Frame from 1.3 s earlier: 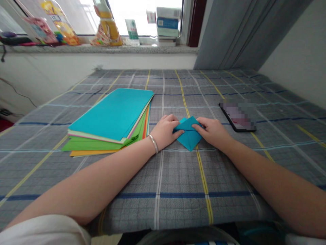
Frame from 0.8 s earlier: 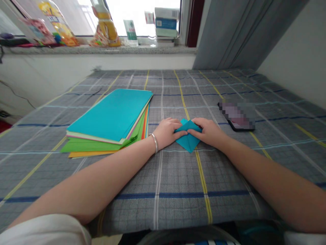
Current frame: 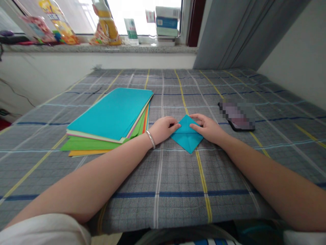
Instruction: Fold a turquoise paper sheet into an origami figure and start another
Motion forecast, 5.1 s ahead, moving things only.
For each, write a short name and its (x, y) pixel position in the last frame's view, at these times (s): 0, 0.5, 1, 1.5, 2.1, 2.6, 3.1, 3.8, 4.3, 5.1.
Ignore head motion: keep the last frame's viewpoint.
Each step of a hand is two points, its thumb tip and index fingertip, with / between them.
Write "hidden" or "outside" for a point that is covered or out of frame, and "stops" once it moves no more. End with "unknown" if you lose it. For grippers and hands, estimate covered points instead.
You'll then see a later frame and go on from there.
left hand: (180, 125)/(176, 130) (178, 123)/(181, 121) (184, 131)/(183, 122) (177, 127)/(182, 124) (171, 131)/(166, 134) (164, 135)/(162, 136) (177, 125)/(172, 124) (186, 129)/(188, 121) (186, 130)/(186, 119) (186, 131)/(186, 119)
right hand: (190, 126)/(187, 118) (190, 126)/(186, 122) (189, 125)/(186, 122) (190, 125)/(185, 122) (190, 125)/(186, 122) (190, 126)/(185, 122) (190, 125)/(185, 122) (190, 125)/(187, 122) (193, 130)/(190, 129) (203, 134)/(198, 137)

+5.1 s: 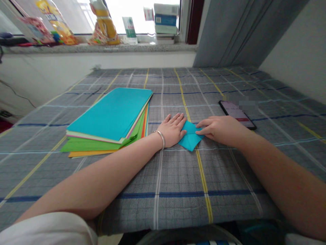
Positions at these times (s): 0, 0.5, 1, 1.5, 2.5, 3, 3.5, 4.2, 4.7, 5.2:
folded turquoise origami paper: (190, 135) (190, 135) (188, 137) (187, 135) (187, 132) (189, 131) (190, 132) (189, 130) (186, 128) (186, 126)
right hand: (203, 133)/(198, 136) (213, 133)/(207, 137) (189, 132)/(183, 120) (192, 132)/(184, 120) (191, 132)/(189, 112) (191, 132)/(188, 114) (191, 131)/(188, 112) (191, 130)/(187, 115) (200, 128)/(195, 111) (199, 118)/(194, 116)

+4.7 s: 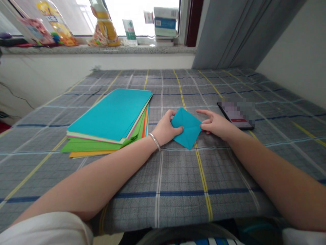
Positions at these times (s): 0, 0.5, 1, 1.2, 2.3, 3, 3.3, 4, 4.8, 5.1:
folded turquoise origami paper: (186, 128) (186, 126) (188, 125) (189, 125) (199, 116) (190, 114) (186, 122) (187, 127) (188, 134) (188, 135)
left hand: (183, 129)/(179, 118) (182, 127)/(177, 116) (181, 128)/(181, 127) (182, 128)/(181, 128) (178, 126)/(179, 127) (178, 119)/(175, 119) (177, 120)/(175, 117) (176, 119)/(178, 121) (180, 127)/(184, 121) (182, 128)/(184, 120)
right hand: (199, 128)/(194, 112) (199, 118)/(194, 117) (194, 118)/(196, 123) (195, 118)/(197, 123) (207, 107)/(209, 110) (200, 122)/(190, 114) (189, 137)/(182, 129) (196, 121)/(193, 110) (196, 126)/(197, 127) (196, 127)/(197, 126)

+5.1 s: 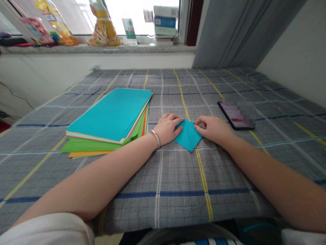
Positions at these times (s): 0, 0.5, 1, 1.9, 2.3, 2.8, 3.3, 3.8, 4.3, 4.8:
folded turquoise origami paper: (188, 135) (188, 135) (188, 133) (187, 122) (190, 121) (186, 126) stops
left hand: (182, 128)/(184, 119) (181, 132)/(185, 122) (184, 143)/(188, 126) (180, 123)/(175, 127) (181, 121)/(177, 125) (186, 136)/(181, 134) (186, 133)/(177, 135) (179, 124)/(173, 128) (179, 125)/(177, 126) (184, 131)/(182, 128)
right hand: (196, 127)/(197, 126) (197, 131)/(190, 133) (196, 145)/(191, 139) (195, 124)/(195, 126) (190, 130)/(189, 124) (190, 134)/(187, 134) (189, 132)/(191, 134) (188, 124)/(194, 127) (189, 123)/(194, 127) (188, 132)/(189, 133)

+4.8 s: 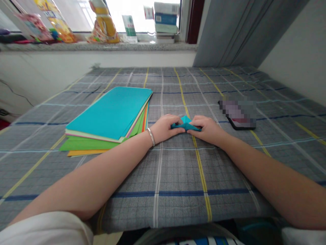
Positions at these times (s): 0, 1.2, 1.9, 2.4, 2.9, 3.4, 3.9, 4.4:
folded turquoise origami paper: (186, 124) (188, 124) (186, 124) (186, 126) (187, 127) (191, 126) (192, 128) (189, 126)
left hand: (184, 130)/(182, 128) (182, 126)/(179, 132) (180, 122)/(180, 120) (179, 122)/(179, 122) (186, 123)/(187, 118) (188, 125)/(188, 118) stops
right hand: (188, 132)/(189, 133) (193, 124)/(195, 128) (191, 121)/(195, 125) (191, 123)/(196, 126) (192, 123)/(195, 125) (195, 122)/(197, 124) (201, 128)/(201, 128) (191, 132)/(189, 134)

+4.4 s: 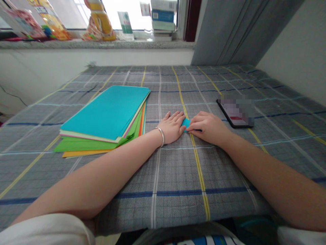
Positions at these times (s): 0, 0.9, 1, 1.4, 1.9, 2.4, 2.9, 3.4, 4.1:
left hand: (185, 126)/(185, 117) (186, 129)/(186, 116) (186, 128)/(186, 116) (186, 128)/(186, 116) (183, 129)/(185, 115) (169, 133)/(171, 113) (161, 131)/(172, 116) (170, 131)/(172, 126) (186, 124)/(180, 122)
right hand: (189, 131)/(187, 133) (202, 131)/(200, 135) (206, 132)/(203, 136) (208, 130)/(206, 134) (186, 130)/(186, 131) (186, 130)/(184, 130) (187, 133)/(185, 132) (187, 132)/(184, 130) (190, 123)/(188, 123)

